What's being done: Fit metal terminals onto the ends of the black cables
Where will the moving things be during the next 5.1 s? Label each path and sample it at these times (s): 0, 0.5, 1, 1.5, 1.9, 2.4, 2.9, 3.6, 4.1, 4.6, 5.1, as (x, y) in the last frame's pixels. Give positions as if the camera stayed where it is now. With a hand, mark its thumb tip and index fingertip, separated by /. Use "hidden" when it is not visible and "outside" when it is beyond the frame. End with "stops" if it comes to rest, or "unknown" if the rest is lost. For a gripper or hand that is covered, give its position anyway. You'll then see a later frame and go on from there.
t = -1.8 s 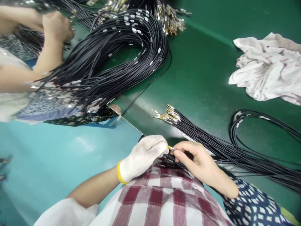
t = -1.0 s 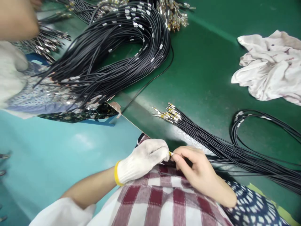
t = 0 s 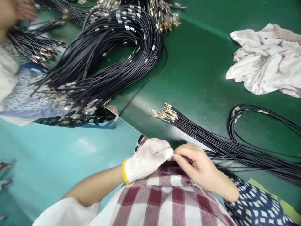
black cable with metal terminal: (174, 154) (173, 154) (172, 152) (171, 157) (171, 157) (171, 155) (174, 162) (174, 162) (174, 161) (173, 161) (162, 152)
left hand: (170, 150)/(165, 161) (167, 150)/(167, 154) (163, 149)/(166, 155) (163, 153)/(161, 164) (164, 154)/(162, 165) (171, 150)/(166, 165) (173, 161)/(167, 176) (172, 158)/(166, 176) (173, 159)/(166, 175) (173, 158)/(165, 175) (160, 142)/(155, 155)
right hand: (175, 154)/(180, 165) (175, 154)/(177, 163) (176, 153)/(177, 164) (173, 157)/(174, 167) (172, 158)/(173, 169) (172, 154)/(175, 169) (173, 162)/(177, 177) (174, 163)/(182, 179) (173, 163)/(180, 180) (173, 163)/(177, 179) (167, 158)/(164, 158)

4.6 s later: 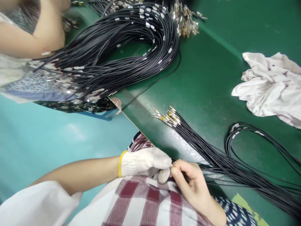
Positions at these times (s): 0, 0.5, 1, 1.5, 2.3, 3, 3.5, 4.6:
black cable with metal terminal: (171, 166) (161, 155) hidden hidden hidden hidden hidden hidden
black cable with metal terminal: hidden hidden hidden (187, 135) (174, 150) (158, 163) (161, 169) (163, 172)
left hand: (171, 163)/(161, 179) (160, 145)/(152, 156) (163, 153)/(163, 154) (176, 144)/(180, 138) (156, 137)/(156, 146) (152, 162)/(149, 173) (154, 168)/(150, 181) (164, 172)/(154, 179)
right hand: (171, 168)/(171, 184) (165, 162)/(161, 161) (184, 134)/(186, 135) (192, 135)/(192, 133) (190, 161)/(184, 160) (160, 162)/(160, 175) (162, 169)/(168, 186) (164, 172)/(166, 188)

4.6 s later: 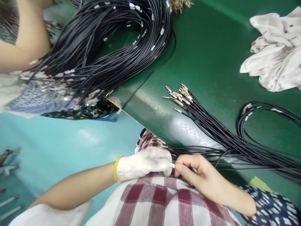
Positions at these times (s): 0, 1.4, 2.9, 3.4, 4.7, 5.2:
black cable with metal terminal: (174, 166) (177, 169) (181, 173) (180, 175) (171, 151) hidden
left hand: (175, 166)/(166, 173) (182, 169)/(167, 172) (201, 128)/(217, 153) (206, 128)/(214, 155) (169, 121)/(177, 129) (170, 137)/(169, 142)
right hand: (175, 166)/(179, 181) (176, 167)/(185, 183) (178, 171)/(186, 187) (180, 172)/(187, 188) (176, 160)/(168, 150) (204, 128)/(205, 129)

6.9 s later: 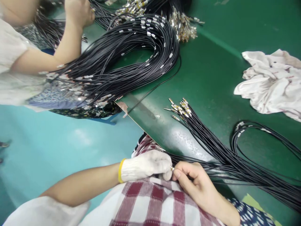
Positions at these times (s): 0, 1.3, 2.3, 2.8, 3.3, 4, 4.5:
black cable with metal terminal: (173, 169) (178, 170) (187, 165) (187, 168) (183, 164) hidden hidden
black cable with metal terminal: hidden hidden hidden hidden hidden (187, 128) (188, 144)
left hand: (174, 163)/(166, 177) (179, 166)/(169, 179) (192, 158)/(178, 170) (194, 162)/(175, 174) (188, 159)/(173, 172) (173, 146)/(170, 150) (172, 135)/(168, 144)
right hand: (173, 171)/(173, 184) (176, 171)/(179, 187) (186, 167)/(182, 179) (186, 170)/(185, 183) (184, 165)/(181, 179) (196, 132)/(195, 135) (195, 148)/(193, 150)

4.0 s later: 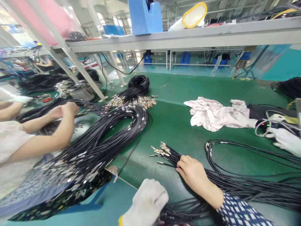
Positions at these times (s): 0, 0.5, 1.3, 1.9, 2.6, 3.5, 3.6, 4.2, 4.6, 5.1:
black cable with metal terminal: (172, 166) (172, 180) (170, 209) (171, 210) (172, 206) (173, 202) (173, 201) (173, 200) (173, 200) hidden
left hand: (165, 191)/(165, 198) (157, 177)/(157, 188) (167, 200)/(162, 223) (169, 200)/(164, 225) (170, 197)/(169, 218) (171, 198)/(170, 211) (171, 198)/(170, 211) (171, 192)/(169, 211) (170, 192)/(169, 211) (148, 197)/(141, 211)
right hand: (179, 166)/(180, 169) (177, 180)/(178, 183) (169, 207)/outside (171, 210)/outside (171, 206)/outside (171, 201)/(180, 222) (171, 202)/(180, 222) (172, 200)/(178, 221) (171, 199)/(174, 219) (168, 184)/(171, 186)

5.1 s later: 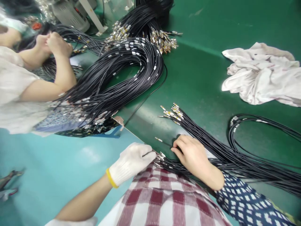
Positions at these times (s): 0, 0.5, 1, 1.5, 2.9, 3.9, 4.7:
black cable with metal terminal: (169, 145) (167, 151) (165, 165) (164, 169) (165, 177) (168, 173) (168, 176)
left hand: (152, 151)/(144, 160) (157, 148)/(157, 158) (162, 160)/(156, 175) (164, 167)/(156, 180) (176, 131)/(197, 157) (182, 130)/(197, 154) (189, 128)/(204, 158)
right hand: (174, 147)/(176, 148) (169, 154)/(167, 158) (163, 164)/(168, 178) (165, 168)/(169, 183) (165, 174)/(171, 188) stops

